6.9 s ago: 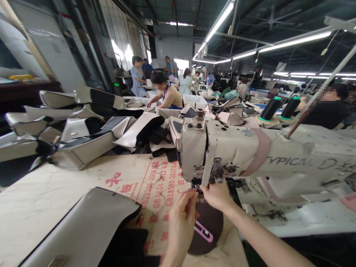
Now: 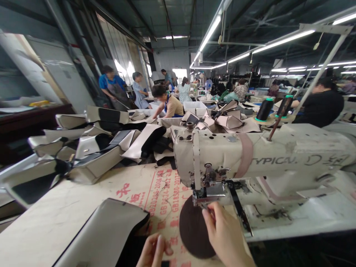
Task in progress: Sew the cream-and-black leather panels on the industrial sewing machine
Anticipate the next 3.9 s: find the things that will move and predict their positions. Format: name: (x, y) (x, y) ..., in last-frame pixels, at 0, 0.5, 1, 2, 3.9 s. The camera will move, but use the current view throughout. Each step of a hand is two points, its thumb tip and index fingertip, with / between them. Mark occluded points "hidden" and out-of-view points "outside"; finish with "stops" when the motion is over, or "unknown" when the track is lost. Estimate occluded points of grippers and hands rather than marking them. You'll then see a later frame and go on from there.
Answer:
pink thread snips: hidden hidden hidden (227, 210) (214, 196)
right hand: (205, 213)/(206, 215) (199, 198)/(202, 198) (216, 222)/(211, 225) (222, 206)/(229, 194) (208, 198)/(214, 191)

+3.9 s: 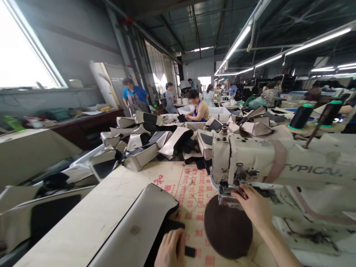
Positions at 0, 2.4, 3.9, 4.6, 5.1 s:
pink thread snips: (241, 193) (240, 218) stops
cream-and-black leather panel: (142, 226) (208, 245) (194, 214) (185, 210) (188, 217)
right hand: (235, 193)/(241, 189) (227, 227)/(217, 210) (222, 195)/(212, 198) (223, 194)/(215, 195) (224, 194)/(217, 197)

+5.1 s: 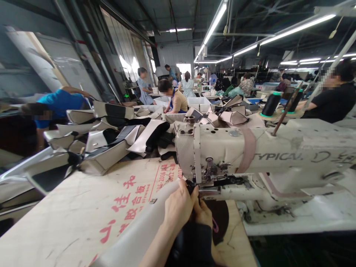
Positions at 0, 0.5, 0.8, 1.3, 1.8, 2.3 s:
cream-and-black leather panel: (159, 226) (161, 223) (162, 225) (165, 227) (167, 231) (166, 232)
left hand: (196, 187)/(186, 187) (191, 185)/(189, 186) (191, 183)/(188, 182) (191, 182)/(187, 179) (191, 182)/(187, 182) (191, 182)/(185, 179)

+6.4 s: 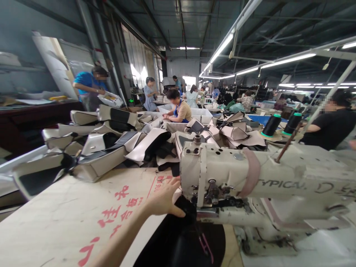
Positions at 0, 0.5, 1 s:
cream-and-black leather panel: (159, 237) (139, 258) outside

